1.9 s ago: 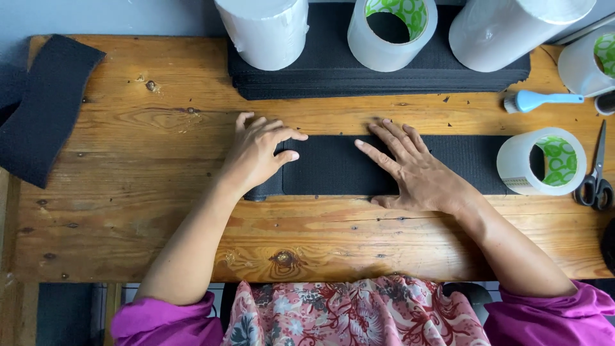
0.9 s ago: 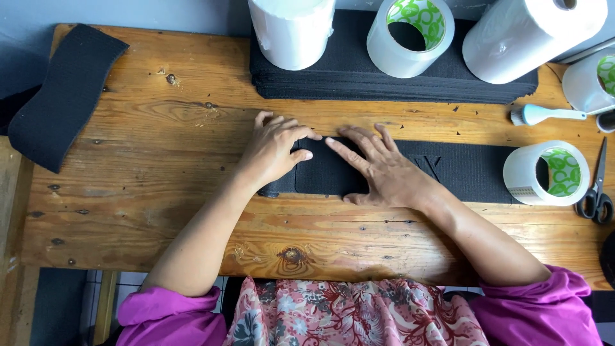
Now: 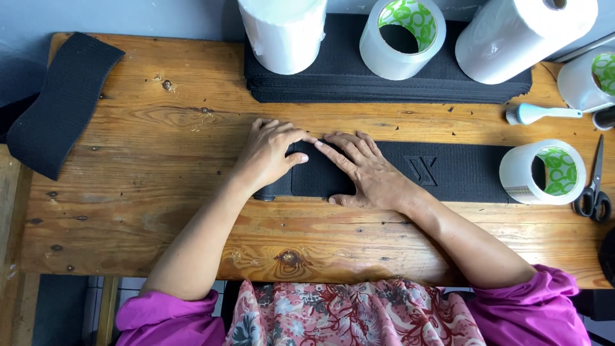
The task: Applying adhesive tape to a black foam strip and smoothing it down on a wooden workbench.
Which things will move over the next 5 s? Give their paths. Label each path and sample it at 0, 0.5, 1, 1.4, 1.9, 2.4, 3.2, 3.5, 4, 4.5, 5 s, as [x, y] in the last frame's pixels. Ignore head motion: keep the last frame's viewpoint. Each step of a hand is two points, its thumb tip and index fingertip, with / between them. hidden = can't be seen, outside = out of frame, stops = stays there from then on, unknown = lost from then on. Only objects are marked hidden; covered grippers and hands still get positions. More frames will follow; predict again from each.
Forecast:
black foam strip with logo: [396, 172] [397, 170] [400, 173] [426, 178] [426, 178] [422, 176] [426, 176] [434, 177] [414, 171] [364, 159] [368, 156]
clear tape roll with green core: [543, 172] [543, 172] [543, 172] [543, 172] [543, 172] [543, 172] [543, 172] [543, 172] [543, 172] [543, 172] [516, 173]
left hand: [306, 158]/[308, 141] [306, 155]/[309, 142] [310, 158]/[313, 142] [332, 163]/[337, 148] [331, 162]/[334, 142] [313, 156]/[318, 138] [322, 155]/[314, 147] [327, 158]/[317, 147] [307, 150]/[301, 140] [269, 133]/[258, 124] [255, 130]/[275, 125]
right hand: [329, 204]/[316, 143] [324, 201]/[310, 142] [329, 203]/[316, 147] [349, 212]/[351, 162] [349, 209]/[349, 163] [349, 209]/[350, 164] [353, 208]/[352, 164] [353, 206]/[353, 163] [369, 217]/[368, 173] outside/[603, 166] [516, 206]/[512, 190]

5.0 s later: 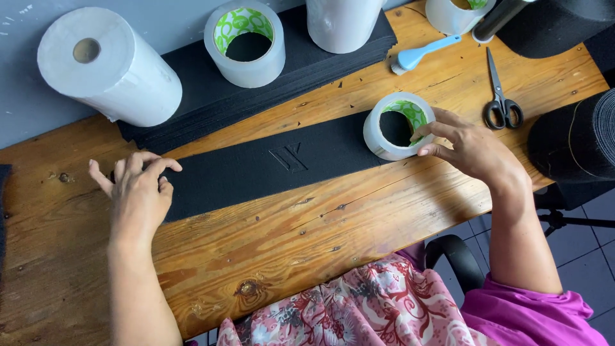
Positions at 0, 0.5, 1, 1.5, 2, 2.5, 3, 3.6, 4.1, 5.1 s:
black foam strip with logo: [274, 164] [275, 159] [276, 159] [276, 159] [276, 159] [272, 163] [267, 168] [271, 166] [259, 166] [259, 165]
clear tape roll with green core: [399, 126] [394, 129] [449, 94] [465, 101] stops
left hand: [159, 185]/[177, 173] [268, 179]/[277, 147] [271, 181]/[276, 148] [270, 181]/[276, 151] [266, 183]/[272, 154] [266, 185]/[271, 155] [264, 188]/[269, 157] [264, 188]/[268, 157] [251, 189]/[253, 158] [253, 192]/[255, 159]
right hand: [420, 152]/[416, 138] [413, 154]/[412, 143] [458, 125]/[476, 105] [378, 186]/[386, 144] [384, 164]/[383, 141] [394, 142]/[400, 107] [389, 145]/[388, 111] [399, 131]/[396, 112] [378, 126]/[376, 99] [378, 130]/[385, 115]

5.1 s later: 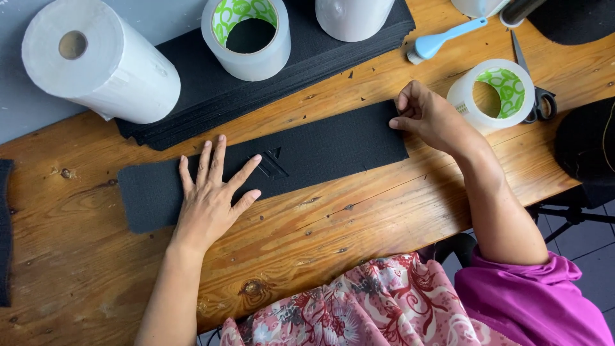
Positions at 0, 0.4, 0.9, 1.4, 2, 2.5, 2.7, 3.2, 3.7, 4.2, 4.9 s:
left hand: [258, 193]/[260, 158] [258, 193]/[259, 158] [259, 191]/[274, 159] [260, 190]/[277, 159] [260, 191]/[277, 160] [268, 189]/[278, 159] [270, 189]/[279, 159] [268, 190]/[276, 159] [270, 190]/[278, 159] [270, 192]/[278, 160] [278, 193]/[310, 144]
right hand: [391, 125]/[400, 109] [392, 122]/[402, 106] [393, 120]/[401, 101] [398, 120]/[400, 101] [392, 120]/[394, 110] [395, 120]/[400, 102] [396, 120]/[401, 101] [392, 121]/[400, 103] [393, 122]/[400, 102] [388, 120]/[394, 114] [365, 174]/[382, 129]

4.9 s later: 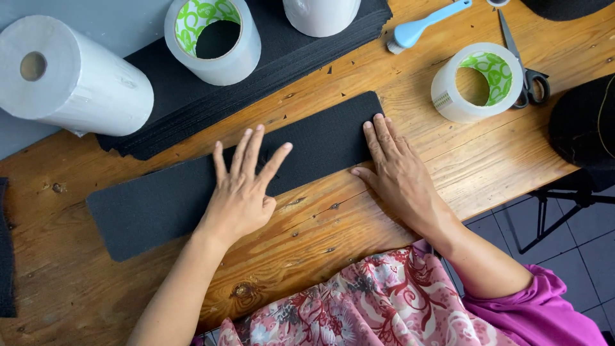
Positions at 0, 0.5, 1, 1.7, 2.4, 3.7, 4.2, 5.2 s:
left hand: [263, 195]/[290, 144] [339, 178]/[351, 145] [351, 174]/[357, 135] [351, 169]/[361, 135] stops
right hand: [351, 170]/[365, 123] [355, 171]/[366, 127] [356, 189]/[367, 139] [357, 180]/[362, 116] [390, 123]/[379, 111] [391, 143]/[374, 107] [389, 140]/[382, 99] [393, 140]/[381, 96]

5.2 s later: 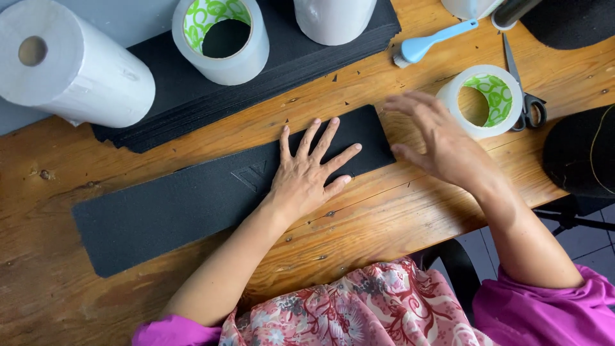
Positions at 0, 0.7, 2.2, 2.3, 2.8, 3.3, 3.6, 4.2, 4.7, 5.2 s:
black foam strip with logo: [235, 188] [231, 193] [231, 193] [231, 193] [231, 193] [231, 193] [231, 193] [231, 193] [223, 199] [246, 183]
clear tape roll with green core: [480, 102] [480, 102] [364, 139] stops
left hand: [347, 178]/[360, 146] [344, 172]/[360, 144] [344, 173]/[323, 110] [344, 174]/[323, 110] [354, 185]/[328, 110] [357, 188]/[331, 114] [350, 177]/[328, 115] [270, 194]/[254, 141] [153, 219]/[155, 192] [119, 219]/[145, 196]
right hand: [394, 153]/[386, 109] [429, 123]/[449, 92] [348, 182]/[365, 107] [349, 180]/[373, 95] [353, 182]/[364, 97] [348, 189]/[361, 106] [328, 155]/[329, 114] stops

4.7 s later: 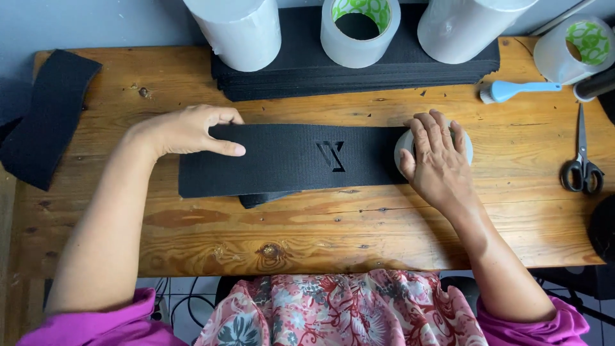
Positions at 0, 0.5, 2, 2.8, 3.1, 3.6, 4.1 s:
black foam strip with logo: [309, 157] [309, 158] [354, 157] [390, 156] [392, 155] [390, 156] [387, 156]
clear tape roll with green core: [433, 151] [434, 151] [484, 157] [521, 158] stops
left hand: [243, 154]/[244, 134] [192, 151]/[214, 141] [256, 145]/[242, 125] [291, 146]/[282, 124] stops
right hand: [403, 154]/[410, 124] [402, 153]/[410, 123] [458, 152]/[464, 126] [498, 158]/[503, 122] [465, 158]/[480, 113] [373, 177]/[372, 135] [309, 184]/[307, 135]

